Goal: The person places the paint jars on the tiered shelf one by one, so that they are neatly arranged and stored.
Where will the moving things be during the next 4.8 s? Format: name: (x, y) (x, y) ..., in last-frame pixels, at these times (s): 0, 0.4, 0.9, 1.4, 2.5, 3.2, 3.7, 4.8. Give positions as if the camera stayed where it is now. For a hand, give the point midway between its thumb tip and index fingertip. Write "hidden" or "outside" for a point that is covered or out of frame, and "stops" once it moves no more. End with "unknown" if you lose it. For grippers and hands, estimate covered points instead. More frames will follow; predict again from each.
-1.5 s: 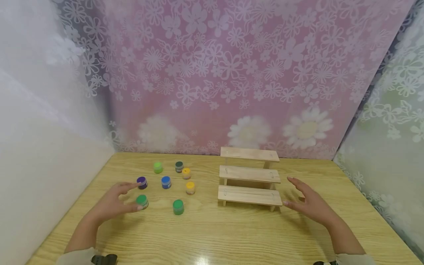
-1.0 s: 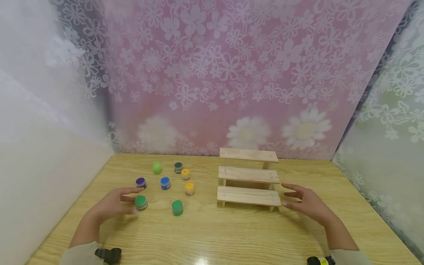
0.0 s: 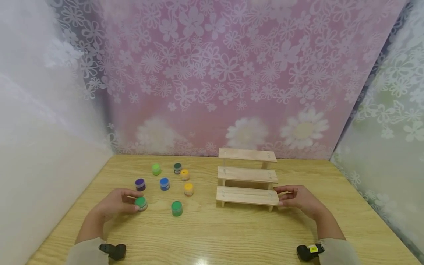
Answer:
green paint jar with label: (140, 203) (146, 198) (157, 190) (168, 191) (195, 189) (212, 189) (224, 187) (243, 162)
left hand: (148, 201) (152, 195) (162, 188) (175, 188) (203, 187) (219, 188) (230, 185) (250, 161)

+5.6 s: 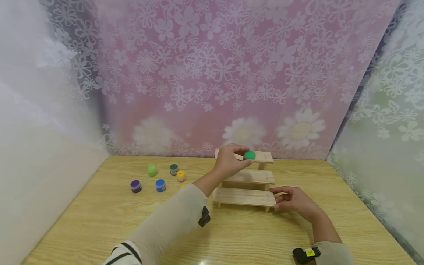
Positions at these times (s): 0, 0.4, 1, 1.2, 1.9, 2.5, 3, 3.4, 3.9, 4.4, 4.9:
green paint jar with label: (250, 157) (256, 153) (261, 151) stops
left hand: (256, 156) (263, 153) (267, 149) (268, 150) (269, 151) (266, 151) (260, 153) (256, 156) (253, 162) (238, 167) (224, 173)

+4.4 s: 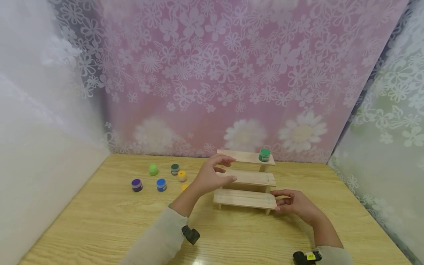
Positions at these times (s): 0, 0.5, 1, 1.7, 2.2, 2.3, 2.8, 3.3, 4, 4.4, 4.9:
green paint jar: (173, 210) (173, 210) (173, 210) (173, 210) (173, 210) (173, 210) (173, 210) (174, 210) (180, 202) (186, 193) (192, 188)
left hand: (240, 169) (226, 174) (211, 178) (192, 185) (185, 192) (184, 194) (182, 202) (180, 208) (188, 200) (193, 191) (199, 187)

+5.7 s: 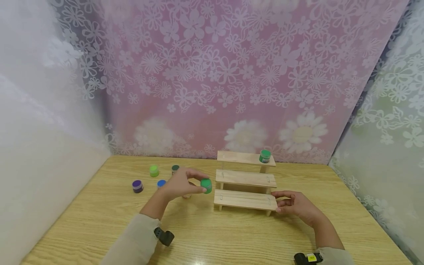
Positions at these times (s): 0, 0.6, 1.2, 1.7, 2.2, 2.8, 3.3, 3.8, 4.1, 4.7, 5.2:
green paint jar: (206, 185) (214, 178) (221, 171) (228, 165) (235, 161) (243, 155) stops
left hand: (212, 183) (221, 177) (228, 170) (235, 164) (243, 160) (249, 155) (252, 153) (251, 152) (250, 152) (248, 152) (243, 156)

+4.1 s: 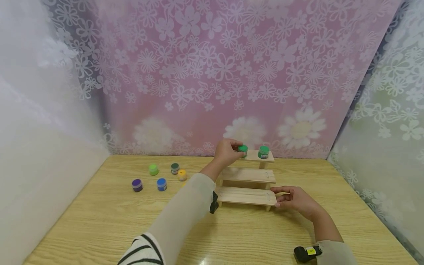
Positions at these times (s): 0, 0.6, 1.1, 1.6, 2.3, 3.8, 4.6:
left hand: (249, 149) (246, 149) (242, 153) (239, 157) (230, 160) (197, 171) (178, 172)

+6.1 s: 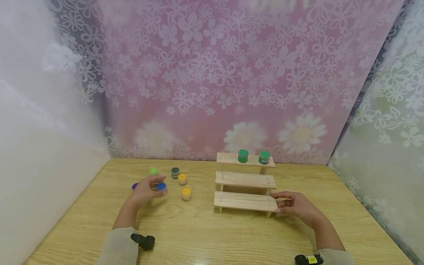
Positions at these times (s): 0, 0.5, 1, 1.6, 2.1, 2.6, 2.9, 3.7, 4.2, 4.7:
blue paint jar: (162, 188) (163, 191) (168, 186) (172, 181) (178, 179) (189, 183) (193, 181) (205, 172) (214, 165) (221, 158)
left hand: (171, 184) (171, 189) (174, 183) (178, 179) (183, 177) (196, 181) (200, 179) (213, 169) (222, 163) (228, 156)

